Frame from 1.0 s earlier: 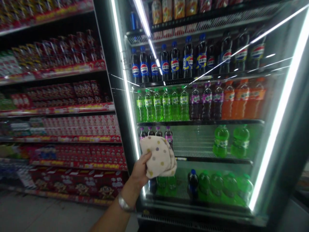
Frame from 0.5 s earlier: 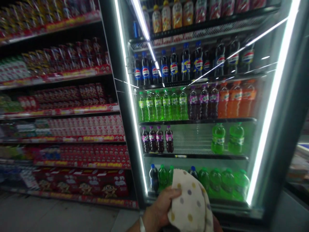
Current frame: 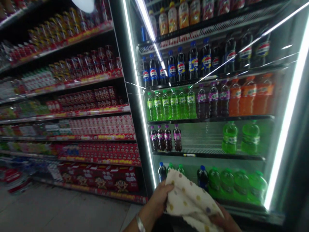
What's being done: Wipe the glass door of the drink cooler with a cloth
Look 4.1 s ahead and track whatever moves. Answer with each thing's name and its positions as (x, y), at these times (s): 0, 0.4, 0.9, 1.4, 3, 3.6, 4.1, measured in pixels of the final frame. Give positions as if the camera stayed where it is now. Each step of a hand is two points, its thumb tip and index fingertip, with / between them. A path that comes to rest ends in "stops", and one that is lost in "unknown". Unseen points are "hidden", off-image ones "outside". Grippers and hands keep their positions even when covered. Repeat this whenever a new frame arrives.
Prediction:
cream polka-dot cloth: (191, 202) (192, 188) (203, 199) (195, 186) (186, 198) (186, 204) (201, 223)
left hand: (177, 187)/(178, 183) (173, 174)/(171, 171) (177, 177)/(178, 175) (174, 163)/(173, 158) (190, 194)/(192, 190) (190, 183)/(194, 172) (184, 187)/(191, 188)

